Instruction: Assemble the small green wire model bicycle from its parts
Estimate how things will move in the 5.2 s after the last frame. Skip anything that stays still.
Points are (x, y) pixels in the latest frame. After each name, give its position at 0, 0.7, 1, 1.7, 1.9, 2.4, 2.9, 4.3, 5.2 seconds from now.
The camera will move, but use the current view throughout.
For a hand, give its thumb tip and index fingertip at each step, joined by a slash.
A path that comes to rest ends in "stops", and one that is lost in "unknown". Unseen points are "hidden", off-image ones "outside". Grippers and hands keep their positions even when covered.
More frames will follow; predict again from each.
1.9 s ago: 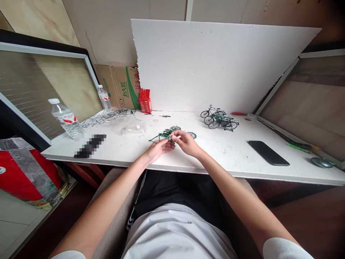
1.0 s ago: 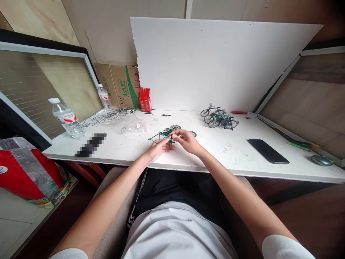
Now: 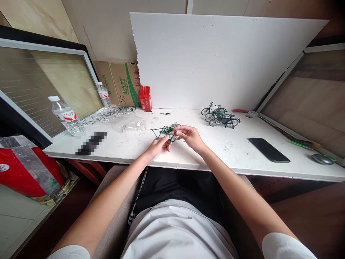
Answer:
green wire bicycle frame: (162, 134) (165, 135) (165, 135) (163, 131) (162, 130) (164, 131) (166, 134) (175, 143) (171, 145)
right hand: (176, 132)/(173, 130) (176, 134)/(174, 132) (177, 135)/(175, 133) (176, 133)/(174, 132) (176, 134)/(174, 132) (176, 134)/(173, 133) (175, 135)/(171, 133) (174, 134)/(175, 135) (174, 140)/(171, 137)

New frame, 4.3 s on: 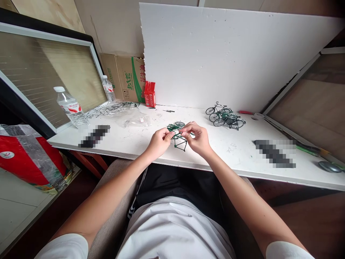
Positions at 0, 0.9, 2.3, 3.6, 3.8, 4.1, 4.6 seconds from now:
left hand: (175, 131)/(169, 140) (177, 129)/(168, 139) (179, 129)/(169, 139) (180, 136)/(176, 132) (180, 134)/(177, 134) (180, 132)/(175, 135) (176, 132)/(174, 132)
right hand: (179, 132)/(180, 133) (179, 138)/(177, 134) (181, 135)/(181, 121) (180, 138)/(181, 120) (180, 137)/(181, 120) (178, 137)/(179, 122) (178, 138)/(178, 123)

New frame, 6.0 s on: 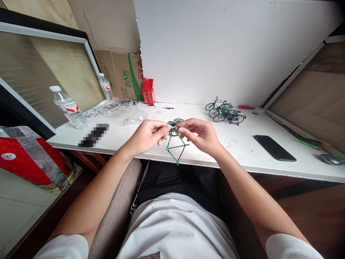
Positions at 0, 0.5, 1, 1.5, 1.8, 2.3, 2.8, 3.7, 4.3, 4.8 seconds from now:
green wire bicycle frame: (176, 146) (174, 149) (172, 151) (152, 127) (145, 120) (155, 117) (157, 119) (154, 122) (171, 136) (179, 144)
small green wire bicycle part: hidden hidden hidden hidden hidden hidden hidden (163, 129) (175, 124) (172, 128)
left hand: (174, 127)/(170, 137) (174, 128)/(170, 140) (171, 129)/(167, 142) (153, 115)/(149, 123) (144, 112)/(142, 116) (147, 106)/(149, 111) (151, 106)/(152, 112) (149, 109)/(150, 114) (168, 120)/(169, 124) (182, 127)/(181, 129)
right hand: (179, 131)/(177, 127) (179, 135)/(176, 131) (177, 136)/(174, 133) (174, 132)/(172, 130) (166, 133)/(164, 134) (163, 132)/(162, 134) (165, 132)/(162, 135) (164, 133)/(164, 135) (179, 123)/(181, 125) (185, 130)/(182, 130)

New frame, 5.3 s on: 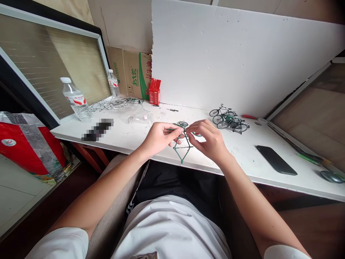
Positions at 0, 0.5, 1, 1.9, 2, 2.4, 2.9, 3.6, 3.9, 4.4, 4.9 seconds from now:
small green wire bicycle part: (176, 130) (175, 131) (175, 131) (181, 133) (182, 133) (183, 133) (182, 133) (179, 130) (176, 133) (176, 132) (173, 134)
left hand: (187, 129)/(184, 133) (187, 129)/(184, 133) (187, 130)/(185, 134) (189, 134)/(189, 131) (189, 134)/(190, 131) (189, 135)/(190, 131) (188, 134)/(190, 131) (187, 128)/(185, 133) (187, 135)/(182, 133) (185, 134)/(181, 131) (181, 135)/(179, 134)
right hand: (189, 135)/(186, 134) (188, 135)/(185, 134) (188, 135)/(186, 134) (191, 135)/(190, 132) (192, 135)/(191, 132) (192, 134)/(192, 132) (192, 134)/(191, 131) (187, 134)/(186, 133) (185, 135)/(184, 135) (185, 134)/(184, 133) (180, 135)/(179, 135)

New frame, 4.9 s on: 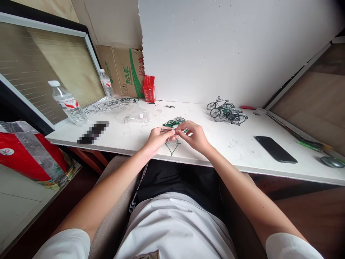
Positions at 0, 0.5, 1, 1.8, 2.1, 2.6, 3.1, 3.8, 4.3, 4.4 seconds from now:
right hand: (176, 131)/(175, 131) (176, 135)/(172, 135) (175, 136)/(173, 136) (178, 132)/(175, 133) (177, 132)/(176, 131) (177, 131)/(176, 129) (178, 132)/(177, 130) (182, 123)/(179, 129) (192, 137)/(194, 137) (192, 138)/(195, 138)

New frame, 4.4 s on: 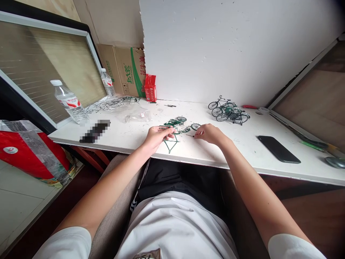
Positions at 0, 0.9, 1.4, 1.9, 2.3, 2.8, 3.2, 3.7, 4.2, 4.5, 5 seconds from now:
green wire bicycle frame: (170, 142) (172, 143) (173, 144) (172, 144) (172, 144) (173, 144) (173, 144) (173, 144) (175, 143) (176, 137) (175, 131)
small green wire bicycle part: (167, 127) (170, 133) (170, 134) (170, 134) (170, 133) (170, 134) (170, 134) (170, 133) (169, 131) (168, 127) (167, 127)
small thin screwdriver: (191, 136) (184, 126) (183, 127) (182, 127) (182, 127) (183, 127) (183, 128) (182, 128) (184, 130) (187, 130) (188, 129)
left hand: (177, 129)/(174, 130) (177, 133)/(176, 135) (178, 134)/(177, 135) (178, 135)/(177, 136) (178, 135)/(177, 135) (178, 135)/(177, 136) (178, 135)/(177, 136) (178, 135)/(177, 135) (177, 132)/(176, 132) (176, 128)/(172, 126) (174, 126)/(170, 122)
right hand: (194, 137)/(196, 137) (183, 127)/(182, 126) (182, 129)/(182, 128) (182, 129)/(181, 129) (181, 129)/(181, 129) (181, 129)/(180, 129) (183, 129)/(180, 129) (180, 131)/(179, 131) (179, 133)/(182, 132) (181, 130)/(182, 130) (182, 129)/(180, 127)

